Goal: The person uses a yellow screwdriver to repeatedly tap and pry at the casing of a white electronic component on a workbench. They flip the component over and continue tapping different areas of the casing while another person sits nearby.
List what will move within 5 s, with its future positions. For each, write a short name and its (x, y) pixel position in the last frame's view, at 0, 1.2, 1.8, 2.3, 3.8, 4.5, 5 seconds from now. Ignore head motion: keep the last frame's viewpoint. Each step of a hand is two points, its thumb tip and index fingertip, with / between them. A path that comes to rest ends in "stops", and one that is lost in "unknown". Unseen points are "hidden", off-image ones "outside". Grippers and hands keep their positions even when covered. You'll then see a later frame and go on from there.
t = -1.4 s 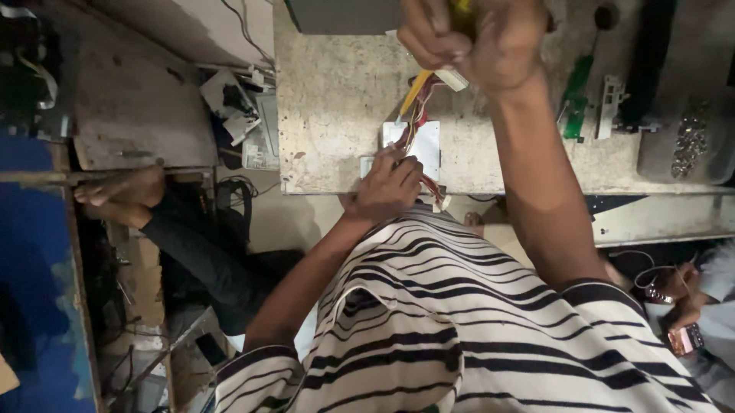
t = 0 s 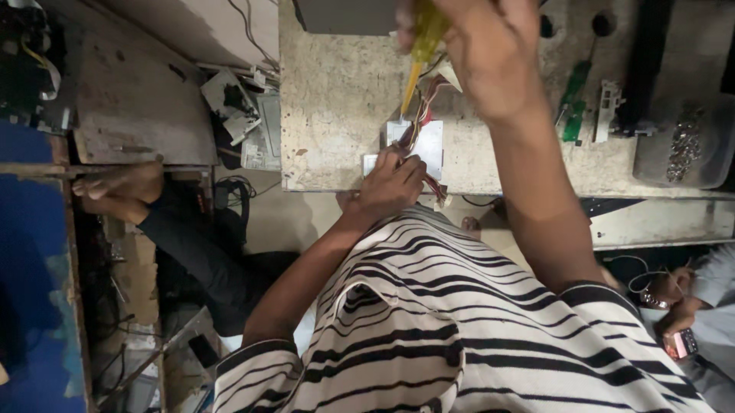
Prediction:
yellow screwdriver: (418, 63) (437, 54) (421, 54) (407, 53) (402, 80) (402, 73) (408, 74)
white power supply unit with colored wires: (413, 149) (411, 144) (408, 141) (410, 141) (401, 139) stops
left hand: (418, 179)/(421, 166) (418, 175)/(421, 161) (416, 174)/(419, 159) (418, 172)/(420, 160) (411, 170)/(411, 156) stops
right hand: (500, 1)/(446, 46) outside/(491, 20) outside/(471, 24) outside/(468, 26) outside/(446, 59) outside/(428, 41) outside/(453, 48)

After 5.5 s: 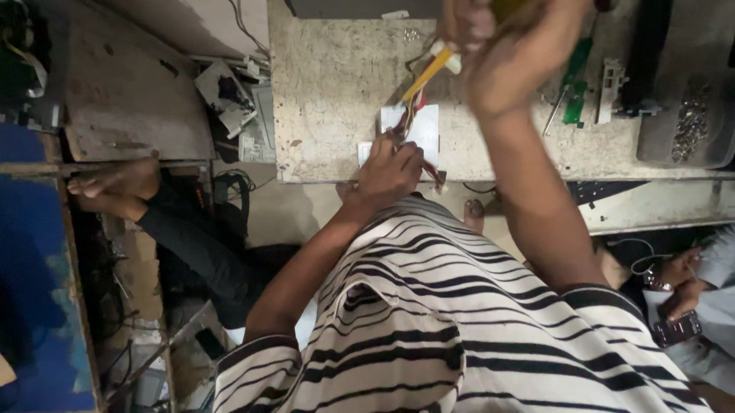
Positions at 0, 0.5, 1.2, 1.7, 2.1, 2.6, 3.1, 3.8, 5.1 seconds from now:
yellow screwdriver: (444, 55) (410, 60) (421, 60) (413, 50) (413, 60) (406, 76) (444, 57) (415, 65) (412, 55)
right hand: outside/(502, 35) (489, 8)/(438, 56) outside/(446, 32) outside/(452, 40) outside/(453, 36) outside/(422, 43) (457, 22)/(431, 74) outside/(458, 42) outside

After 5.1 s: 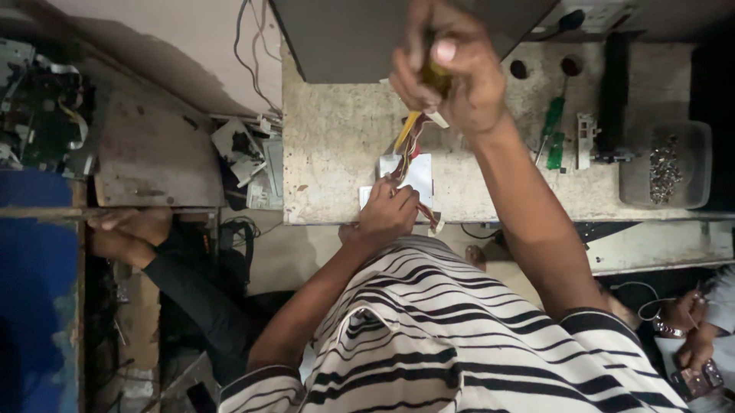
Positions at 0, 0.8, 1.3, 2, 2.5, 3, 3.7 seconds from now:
yellow screwdriver: (413, 116) (411, 115) (409, 108) (413, 116) (411, 76) (414, 58) (414, 49)
white power supply unit with colored wires: (405, 181) (405, 180) (404, 180) (405, 184) (400, 150) (404, 147) (406, 150)
left hand: (415, 207)/(416, 194) (413, 207)/(413, 195) (412, 209)/(413, 195) (413, 210)/(420, 196) (404, 175)/(413, 165) (411, 172)/(415, 159) (408, 153)/(397, 135)
right hand: (443, 43)/(422, 61) (447, 30)/(424, 58) (433, 46)/(420, 68) (430, 48)/(423, 72) (427, 4)/(423, 27) outside/(434, 31) outside/(436, 29)

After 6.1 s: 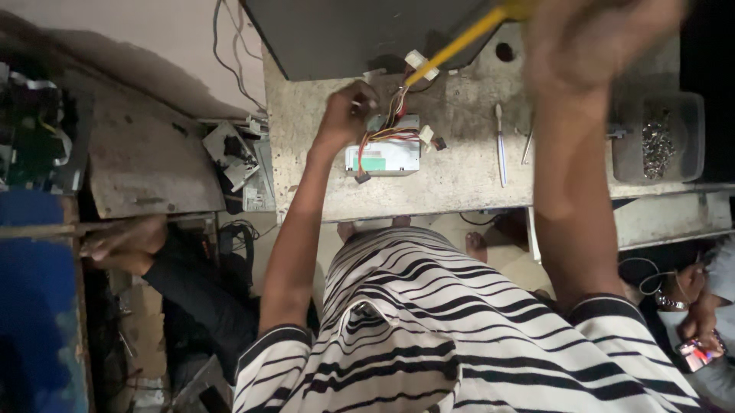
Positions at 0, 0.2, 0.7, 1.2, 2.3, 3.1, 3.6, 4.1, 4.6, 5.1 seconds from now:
yellow screwdriver: (473, 33) (538, 73) (571, 154) (571, 159) (470, 79) (426, 75) (424, 78) (422, 81) (391, 105) (377, 89)
left hand: (368, 105)/(372, 101) (360, 100)/(364, 92) (366, 102)/(370, 99) (345, 92)/(348, 88) (382, 145)/(367, 115) (380, 141)/(367, 135) (388, 153)/(364, 141) (378, 157)/(366, 152) (381, 167)/(369, 159) (381, 171)/(368, 160)
right hand: outside outside/(692, 38) outside/(685, 139) outside/(694, 164) (612, 23)/(543, 51) (530, 11)/(471, 59) unknown

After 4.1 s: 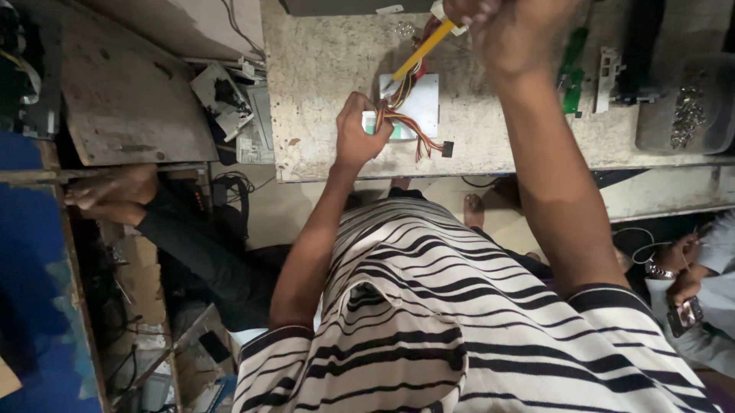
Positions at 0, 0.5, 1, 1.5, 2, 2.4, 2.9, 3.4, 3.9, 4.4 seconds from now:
yellow screwdriver: (442, 31) (410, 65) (393, 43) (428, 37) (393, 76) (394, 44) (393, 33) (398, 30) (402, 43) (402, 62)
left hand: (384, 118)/(371, 112) (387, 128)/(374, 120) (387, 133)/(373, 121) (386, 129)/(375, 120) (388, 129)/(375, 118) (387, 131)/(374, 119) (385, 128)/(374, 117) (388, 124)/(375, 113) stops
right hand: outside/(495, 14) outside/(434, 13) outside/(437, 43) outside/(496, 7) outside/(416, 45) outside outside/(412, 15) outside/(413, 3) outside/(433, 15) outside/(416, 22)

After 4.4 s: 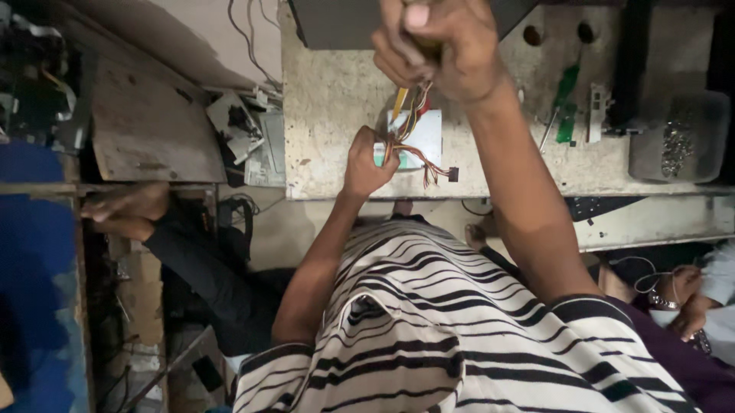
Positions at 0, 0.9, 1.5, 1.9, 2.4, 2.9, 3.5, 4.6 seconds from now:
yellow screwdriver: (403, 92) (410, 66) (410, 71) (411, 90) (411, 95) (408, 102) (409, 91) (419, 69)
right hand: (413, 7)/(415, 58) outside/(417, 12) outside/(418, 16) (434, 21)/(415, 39) (438, 16)/(433, 57) (449, 9)/(422, 68) (432, 1)/(409, 37) outside

